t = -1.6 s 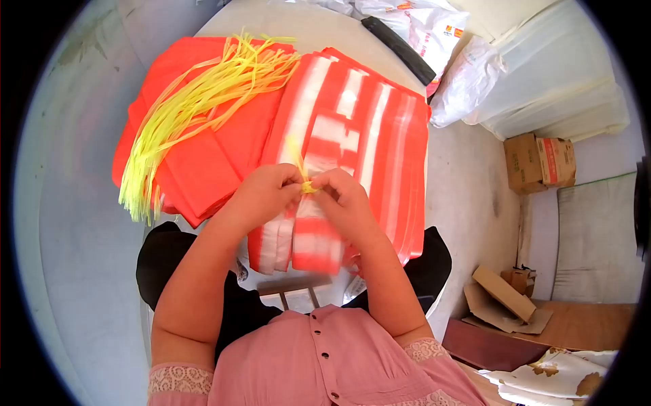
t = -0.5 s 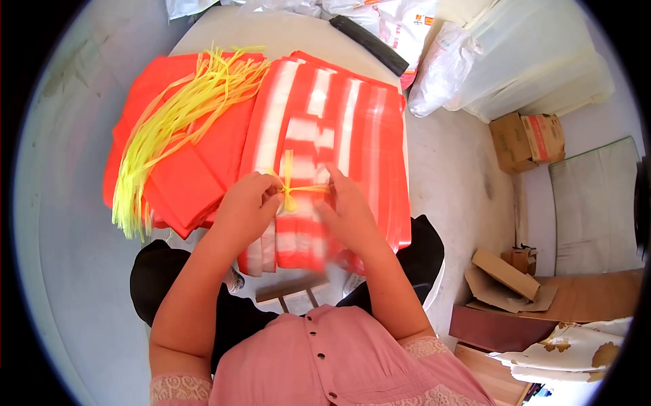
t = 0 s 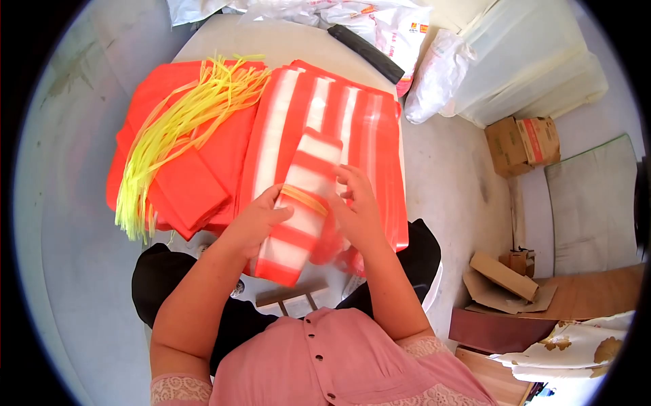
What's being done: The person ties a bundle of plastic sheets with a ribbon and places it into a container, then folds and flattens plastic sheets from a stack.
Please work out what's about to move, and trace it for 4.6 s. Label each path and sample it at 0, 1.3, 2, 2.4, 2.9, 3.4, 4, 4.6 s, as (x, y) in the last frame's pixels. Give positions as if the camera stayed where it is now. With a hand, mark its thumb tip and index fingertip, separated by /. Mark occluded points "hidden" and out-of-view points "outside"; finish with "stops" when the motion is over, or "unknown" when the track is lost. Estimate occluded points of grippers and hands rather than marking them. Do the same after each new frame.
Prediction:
tied bundle of red-and-white striped plastic bags: (300, 206) (326, 198) (356, 194) (355, 197) (353, 196) (379, 229) (425, 291) (392, 286)
yellow ribbon: (304, 199) (327, 183) (356, 186) (356, 187) (355, 188) (375, 223) (428, 286) (392, 285)
left hand: (295, 207)/(294, 186) (311, 185)/(313, 179) (341, 209)/(338, 189) (334, 215)/(333, 192) (336, 213)/(336, 190) (368, 265)/(352, 229) (409, 302)/(408, 295) (400, 293)/(401, 295)
right hand: (331, 191)/(338, 163) (349, 185)/(350, 168) (376, 193)/(379, 180) (342, 208)/(342, 179) (403, 172)/(400, 162) (389, 246)/(385, 218) (429, 296)/(432, 284) (392, 294)/(398, 284)

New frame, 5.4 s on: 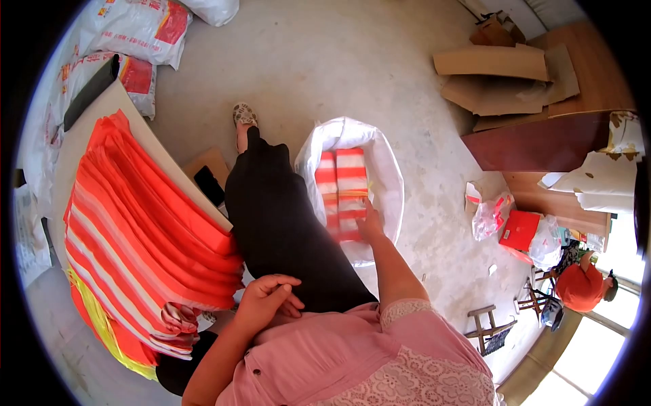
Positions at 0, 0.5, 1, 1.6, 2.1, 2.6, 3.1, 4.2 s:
red-and-white striped plastic bag: (124, 254) (124, 254) (124, 254) (124, 254) (124, 254) (124, 254) (129, 259) (127, 274)
left hand: (287, 285)/(297, 282) (287, 285)/(298, 282) (287, 285)/(298, 283) (287, 285)/(298, 283) (287, 297)/(296, 284) (139, 323)/(122, 307) (137, 317)/(115, 298) (106, 331)/(101, 313)
right hand: (358, 220)/(365, 197) (363, 219)/(366, 199) (353, 226)/(348, 203) (352, 219)/(349, 197) (349, 210)/(354, 191) (245, 150)/(253, 102) (137, 281)/(110, 266) (134, 307)/(139, 307)

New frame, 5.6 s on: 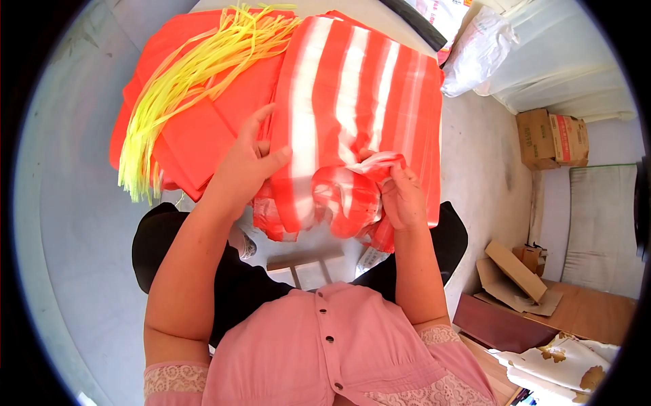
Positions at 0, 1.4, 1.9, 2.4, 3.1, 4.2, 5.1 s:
red-and-white striped plastic bag: (344, 127) (337, 121) (349, 123) (349, 124) (350, 126) (357, 124) (351, 117)
left hand: (291, 152)/(272, 118) (271, 154)/(277, 165) (298, 151)/(282, 144) (339, 178)/(354, 166) (333, 190)/(357, 176) (340, 183)/(355, 169) (330, 203)/(361, 191)
right hand: (397, 160)/(372, 155) (338, 175)/(341, 155) (361, 172)/(365, 156) (358, 175)/(362, 161) (365, 203)/(361, 191) (410, 225)/(412, 199) (381, 174)/(371, 168)

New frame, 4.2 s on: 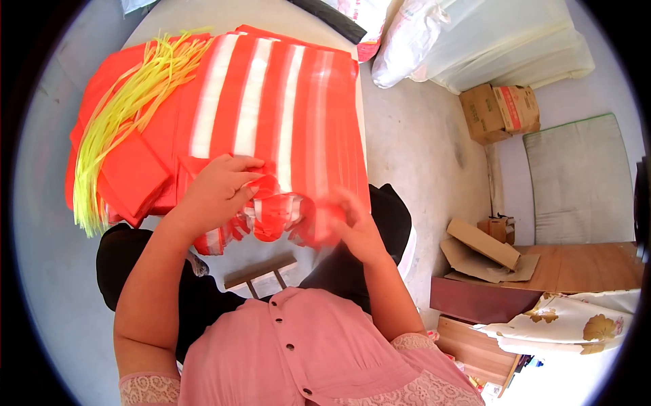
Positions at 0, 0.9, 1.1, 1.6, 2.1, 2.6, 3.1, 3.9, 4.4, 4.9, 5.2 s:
red-and-white striped plastic bag: (267, 130) (255, 122) (254, 123) (253, 123) (256, 123) (258, 123) (259, 119) (259, 117) (260, 116) (257, 131) (256, 128)
left hand: (248, 189)/(260, 173) (244, 209)/(269, 192) (242, 217)/(271, 198) (265, 205)/(266, 164) (252, 193)/(260, 179) (260, 179)/(251, 174) (247, 172)/(254, 162) (226, 181)/(243, 161) (206, 173)/(218, 161) (198, 178)/(191, 174) (197, 165)/(187, 171)
right hand: (330, 217)/(328, 191) (288, 172)/(278, 168) (277, 167)/(270, 158) (268, 169)/(266, 151) (268, 169)/(265, 162) (279, 164)/(275, 156) (277, 198)/(272, 178) (282, 182)/(272, 165) (286, 179)/(278, 167) (293, 152)/(307, 158) (287, 143)/(301, 144)

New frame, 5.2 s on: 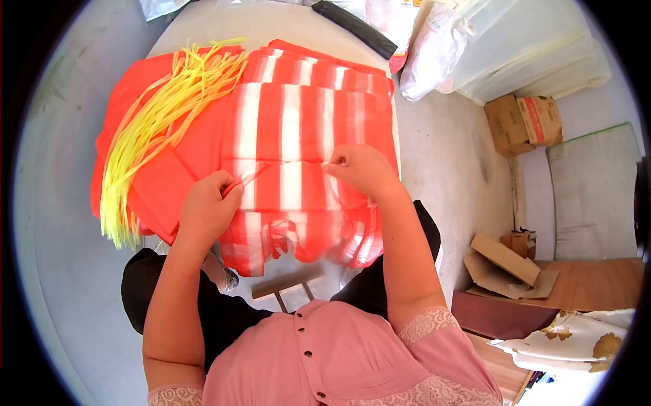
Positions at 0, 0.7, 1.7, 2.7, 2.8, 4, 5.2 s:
red-and-white striped plastic bag: (298, 152) (306, 153) (302, 152) (307, 170) (307, 170) (305, 169) (301, 157)
left hand: (239, 188)/(228, 193) (232, 200)/(233, 181) (221, 204)/(232, 191) (230, 166)/(227, 171) (229, 165)/(227, 171) (260, 214)/(271, 168) (271, 171)/(286, 143)
right hand: (328, 167)/(342, 169) (369, 209)/(360, 185) (357, 213)/(347, 189) (376, 167)/(376, 162) (376, 166)/(376, 161) (336, 209)/(328, 164) (335, 170)/(318, 143)

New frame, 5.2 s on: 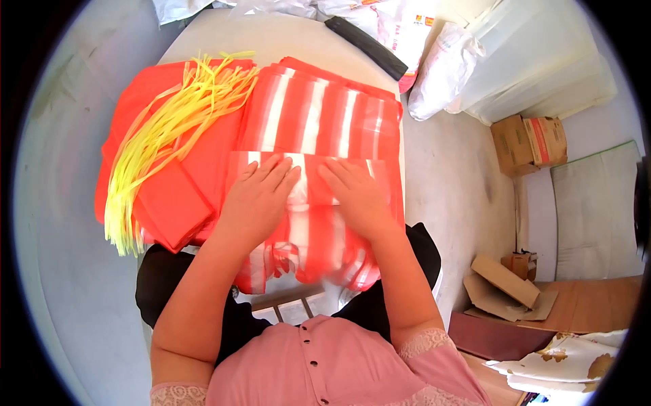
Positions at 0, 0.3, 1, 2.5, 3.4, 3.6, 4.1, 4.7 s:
red-and-white striped plastic bag: (307, 182) (309, 180) (283, 198) (287, 186) (281, 179) (283, 177) (278, 194) (279, 185)
left hand: (277, 195)/(293, 168) (252, 194)/(260, 174) (262, 230)/(258, 178) (258, 220)/(279, 194) (266, 242)/(277, 209) (265, 253)/(273, 216) (278, 277)/(273, 218) (198, 194)/(189, 173)
right hand: (340, 196)/(325, 169) (377, 192)/(363, 171) (291, 241)/(285, 229) (318, 185)/(324, 162) (281, 147)/(290, 113) (293, 131)/(300, 102) (293, 201)/(314, 157) (272, 195)/(312, 143)

